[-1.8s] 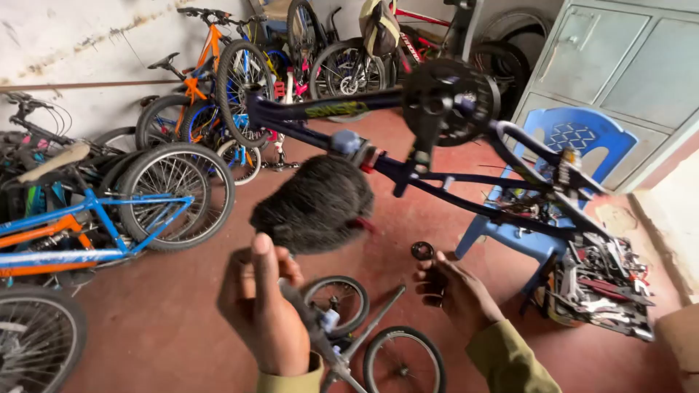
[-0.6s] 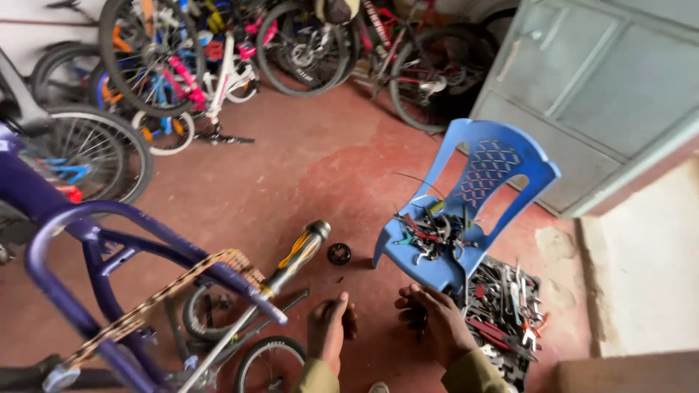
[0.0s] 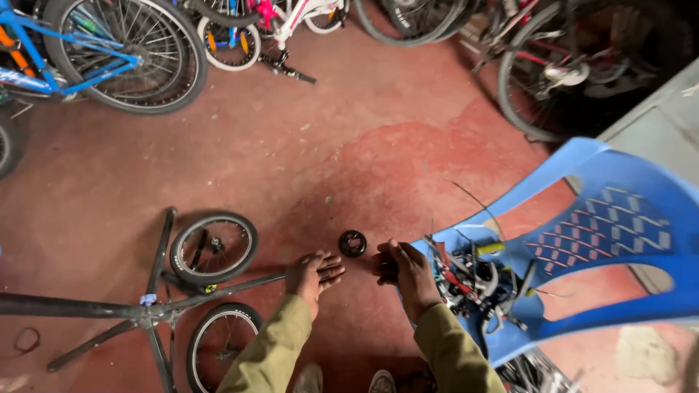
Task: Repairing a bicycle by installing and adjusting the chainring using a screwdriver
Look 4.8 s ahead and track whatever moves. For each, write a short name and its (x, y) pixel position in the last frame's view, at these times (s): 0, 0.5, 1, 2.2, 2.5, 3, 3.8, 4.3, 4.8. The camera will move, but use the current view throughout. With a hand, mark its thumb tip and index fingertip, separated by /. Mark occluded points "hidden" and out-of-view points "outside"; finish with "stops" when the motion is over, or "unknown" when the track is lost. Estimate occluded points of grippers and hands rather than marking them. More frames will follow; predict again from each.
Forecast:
black round chainring guard: (352, 243) (352, 243) (349, 242) (327, 219) (322, 222) (336, 201) (334, 193) (348, 211) (145, 270)
left hand: (322, 253)/(328, 255) (330, 236)/(333, 235) (334, 227)/(336, 229) (310, 208)/(312, 211) (300, 210)/(301, 218) (312, 195)/(317, 198) (311, 169)/(316, 165) (298, 238)/(329, 219) unknown
right hand: (389, 240)/(379, 250) (357, 246)/(350, 248) (363, 238)/(361, 237) (340, 217)/(340, 215) (334, 222)/(335, 221) (345, 205)/(345, 205) (357, 156)/(352, 154) (395, 127)/(376, 121) (181, 71)/(142, 60)

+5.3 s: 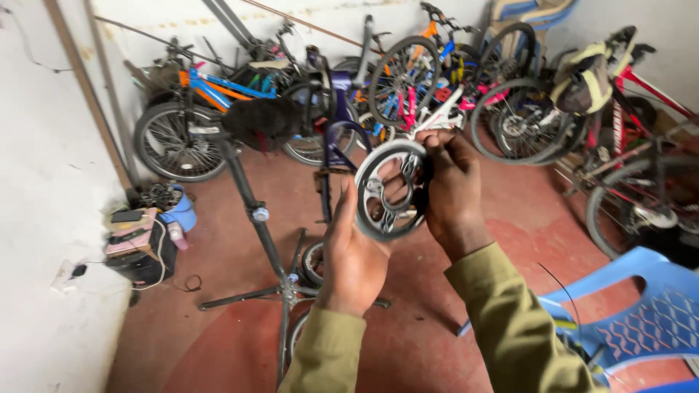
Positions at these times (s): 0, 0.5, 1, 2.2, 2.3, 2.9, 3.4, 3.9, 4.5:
black round chainring guard: (394, 189) (300, 141) (252, 66) (269, 69) (278, 80) (281, 94) (272, 100) (280, 125) (289, 154)
black crankset with toothed chainring: hidden (327, 90) (327, 90) (326, 88) (331, 91) (337, 92) (335, 90) (341, 93) (346, 94)
left hand: (352, 174)/(388, 156) (262, 142)/(286, 129) (215, 65)/(239, 45) (275, 71)/(282, 49) (289, 86)/(289, 58) (295, 95)/(293, 69) (284, 99)/(287, 81) (285, 127)/(289, 121) (300, 121)/(300, 121)
right hand: (432, 136)/(422, 137) (362, 99)/(354, 98) (358, 76)/(355, 79) (314, 87)/(321, 89) (319, 83)/(324, 88) (323, 73)/(327, 81) (321, 74)/(325, 85) (322, 75)/(329, 83) (327, 74)/(330, 81)

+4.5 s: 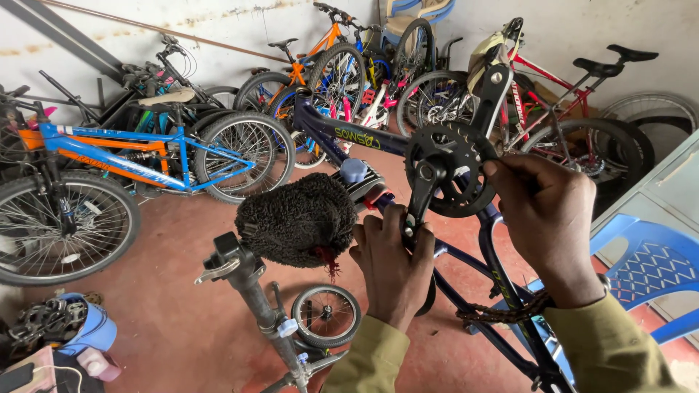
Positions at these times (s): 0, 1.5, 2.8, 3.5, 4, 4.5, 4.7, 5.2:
black round chainring guard: (426, 289) (445, 305) (436, 297) (427, 291) (395, 336) (361, 329) (360, 272) (357, 229)
left hand: (422, 233)/(412, 229) (446, 217)/(457, 213) (444, 227)/(427, 239) (438, 221)/(436, 223) (411, 267)/(419, 264) (376, 253)/(394, 245) (379, 198)/(388, 189) (394, 173)/(395, 169)
right hand: (490, 166)/(495, 177) (492, 190)/(493, 195) (489, 187)/(484, 190) (486, 190)/(482, 193) (488, 172)/(482, 179) (482, 167)/(482, 167) (479, 164)/(476, 177) (480, 162)/(477, 172)

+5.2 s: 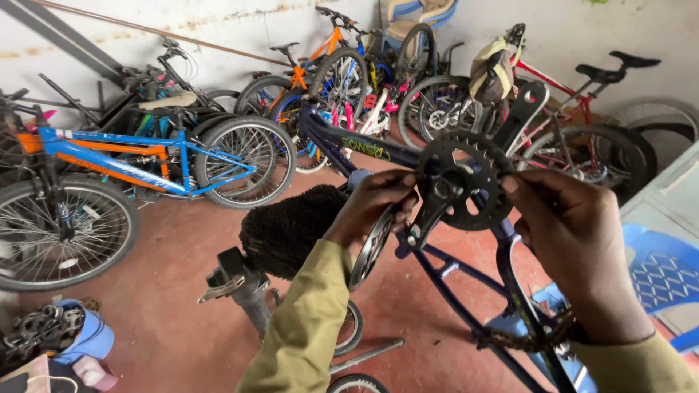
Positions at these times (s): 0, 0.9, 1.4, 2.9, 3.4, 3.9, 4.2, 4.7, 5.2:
black round chainring guard: (372, 247) (369, 246) (366, 251) (339, 238) (330, 253) (349, 266) (385, 298) (366, 277) (391, 256)
black crankset with toothed chainring: (465, 180) (463, 181) (457, 180) (448, 175) stops
left hand: (412, 190)/(412, 185) (417, 183)/(418, 189) (413, 183)/(419, 190) (373, 156)/(376, 174) (367, 169)/(378, 182) (357, 168)/(367, 175) (343, 175)/(353, 151) (352, 229)/(364, 242) (378, 227)/(390, 222)
right hand: (507, 183)/(502, 192) (503, 185)/(499, 186) (497, 181)/(488, 177) (475, 191)/(473, 196) (520, 199)/(506, 200) (383, 323)/(398, 316) (414, 307)/(399, 318) (416, 272)/(402, 294) (431, 277)/(402, 279)

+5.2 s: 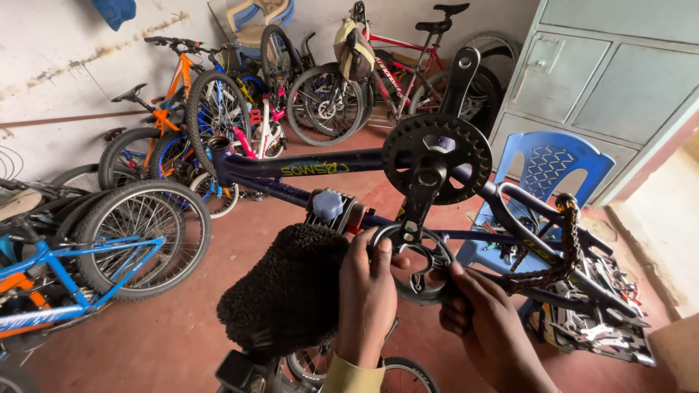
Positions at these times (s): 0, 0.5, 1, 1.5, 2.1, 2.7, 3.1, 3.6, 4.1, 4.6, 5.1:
black round chainring guard: (412, 263) (440, 295) (436, 263) (417, 235) (428, 191) (434, 174) (436, 171) (434, 165) stops
left hand: (384, 242)/(389, 230) (451, 338)/(454, 297) (389, 257)/(397, 249) (371, 239)/(378, 221) (380, 187)/(374, 178) (383, 165)/(378, 151) (381, 161)/(372, 150) (421, 250)/(409, 196) (473, 289)/(454, 269) (627, 293)/(622, 274) (585, 229)/(582, 229)
right hand: (456, 262)/(428, 278) (461, 348)/(450, 310) (469, 289)/(477, 277) (449, 249)/(449, 245) (467, 203)/(481, 209) (471, 187)/(491, 187) (484, 184)/(509, 186) (484, 255)/(467, 265) (532, 302)/(514, 311) outside (660, 255)/(647, 171)

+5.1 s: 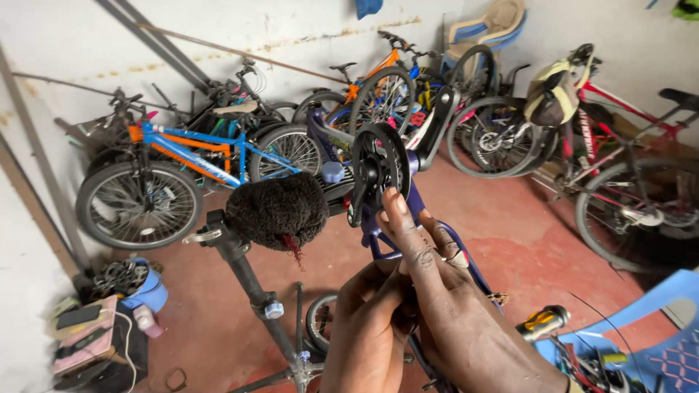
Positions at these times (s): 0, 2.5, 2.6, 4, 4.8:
black round chainring guard: (377, 169) (363, 161) (358, 165) (361, 164) (367, 163)
screwdriver with yellow and black handle: (530, 329) hidden hidden (509, 131) (497, 144)
left hand: (410, 268)/(410, 267) (439, 167)/(405, 160) (428, 167)/(396, 165) (432, 164)/(409, 159) (443, 159)/(404, 155)

